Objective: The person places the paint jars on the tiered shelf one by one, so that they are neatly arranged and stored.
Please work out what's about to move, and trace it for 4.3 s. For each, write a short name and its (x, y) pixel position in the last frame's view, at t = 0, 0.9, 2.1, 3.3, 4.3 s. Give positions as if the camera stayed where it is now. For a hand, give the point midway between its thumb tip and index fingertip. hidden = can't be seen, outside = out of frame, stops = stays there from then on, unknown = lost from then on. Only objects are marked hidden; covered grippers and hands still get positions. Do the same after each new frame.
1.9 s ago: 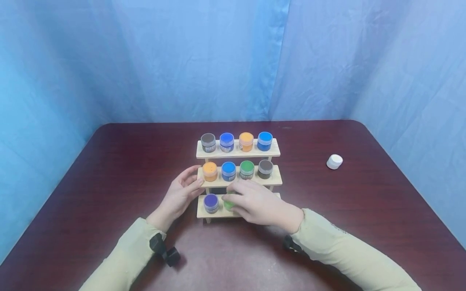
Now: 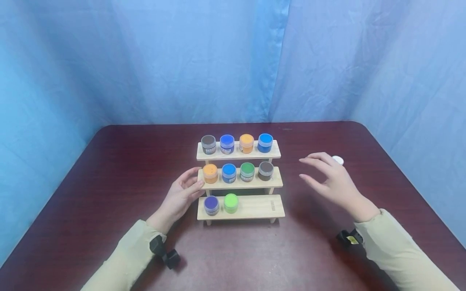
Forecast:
white paint jar: (338, 161) (338, 161) (335, 163) (330, 163) (289, 165)
right hand: (302, 168) (329, 154) (333, 161) (329, 160) (292, 164)

